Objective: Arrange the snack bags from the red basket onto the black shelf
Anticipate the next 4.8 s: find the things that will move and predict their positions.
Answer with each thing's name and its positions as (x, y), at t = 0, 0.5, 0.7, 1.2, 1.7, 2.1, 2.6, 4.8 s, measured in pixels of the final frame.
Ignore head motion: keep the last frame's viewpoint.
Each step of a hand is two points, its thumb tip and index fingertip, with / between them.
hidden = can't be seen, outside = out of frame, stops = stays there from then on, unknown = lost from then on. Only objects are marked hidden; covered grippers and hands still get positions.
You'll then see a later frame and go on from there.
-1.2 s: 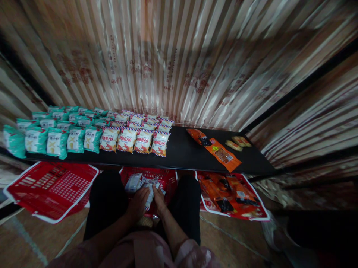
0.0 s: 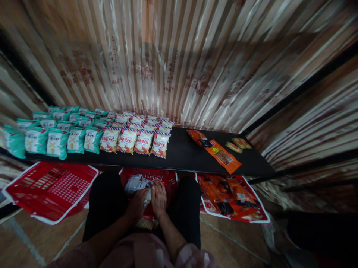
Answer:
white snack bag with striped edges: (148, 197) (148, 197) (147, 197) (147, 197) (151, 195) (151, 194) (153, 194) (153, 189)
left hand: (146, 202)/(149, 191) (147, 200)/(149, 191) (148, 198)/(150, 191) (149, 196)/(151, 192) (153, 194)/(152, 193) (154, 195)/(152, 195) (153, 195)/(153, 190) (149, 184)/(150, 183)
right hand: (153, 188)/(150, 184) (153, 188)/(148, 186) (154, 188)/(150, 186) (155, 187)/(150, 190) (159, 187)/(153, 191) (160, 187)/(154, 191) (164, 185)/(155, 192) unknown

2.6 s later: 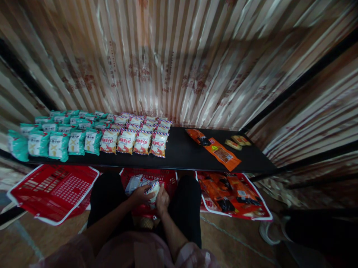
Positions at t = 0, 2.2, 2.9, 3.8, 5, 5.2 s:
white snack bag with striped edges: (153, 194) (153, 187) (164, 179) (184, 147) (184, 128) (185, 128)
left hand: (153, 194)/(154, 189) (148, 183)/(150, 182) (156, 178)/(157, 171) (178, 149)/(174, 146) (179, 132)/(177, 131) (180, 132)/(177, 130)

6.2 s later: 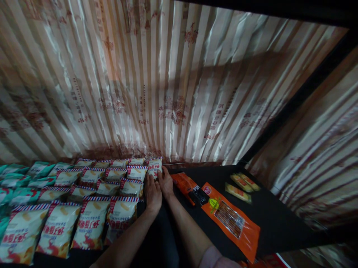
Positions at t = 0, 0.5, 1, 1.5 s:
white snack bag with striped edges: (155, 167) (153, 166) (153, 167) (151, 174)
left hand: (155, 182)/(151, 175) (156, 180)/(151, 175) (157, 184)/(154, 180) (157, 218)/(161, 212)
right hand: (160, 171)/(162, 166) (157, 173)/(158, 166) (160, 178)/(162, 172) (163, 209)/(161, 200)

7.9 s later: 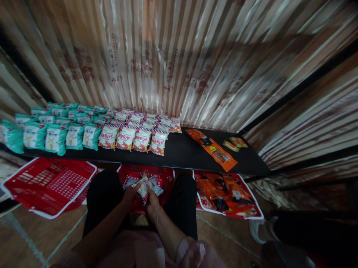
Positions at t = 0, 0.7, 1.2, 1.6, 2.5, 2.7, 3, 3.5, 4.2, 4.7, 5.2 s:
white snack bag with striped edges: (142, 188) (139, 184) (140, 186) (141, 187) (143, 184) (145, 184) (146, 184) (153, 178) (168, 168) (175, 159) (180, 151)
right hand: (146, 186)/(145, 185) (144, 185)/(144, 185) (144, 189)/(151, 179) (142, 192)/(147, 180) (144, 187)/(145, 181) (146, 185)/(147, 181) (147, 183)/(150, 181) (154, 177)/(157, 175) (171, 167)/(171, 167) (181, 164)/(178, 161) (185, 155)/(183, 154)

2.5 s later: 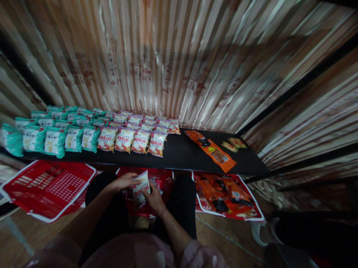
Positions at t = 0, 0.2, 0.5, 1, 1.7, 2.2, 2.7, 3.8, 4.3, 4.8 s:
white snack bag with striped edges: (142, 186) (143, 186) (145, 185) (151, 179) (166, 169) (173, 160) (179, 152) (180, 138) (178, 133) (178, 132)
left hand: (142, 182)/(142, 181) (141, 178)/(141, 177) (141, 175)/(141, 177) (149, 177)/(149, 178) (166, 177)/(165, 173) (173, 165)/(171, 164) (175, 158)/(174, 159) (176, 153)/(176, 145) (174, 149)/(176, 142) (174, 149)/(175, 141)
right hand: (143, 189)/(143, 183) (144, 187)/(146, 183) (146, 185)/(149, 182) (153, 178)/(156, 177) (169, 168)/(169, 168) (180, 165)/(177, 162) (184, 157)/(181, 155) (184, 141)/(185, 139) (182, 136)/(182, 134) (182, 135)/(182, 133)

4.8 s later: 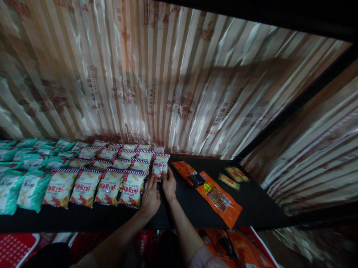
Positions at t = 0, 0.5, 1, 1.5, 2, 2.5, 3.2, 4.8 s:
left hand: (155, 192)/(158, 179) (154, 192)/(157, 179) (154, 191)/(157, 178) (155, 194)/(157, 180) (154, 203)/(157, 191) (149, 224)/(155, 220) outside/(130, 266) unknown
right hand: (165, 172)/(167, 167) (165, 171)/(165, 167) (165, 173)/(166, 165) (166, 174)/(168, 168) (166, 188)/(166, 180) (158, 209)/(155, 200) (126, 260)/(116, 259) (128, 263)/(129, 262)

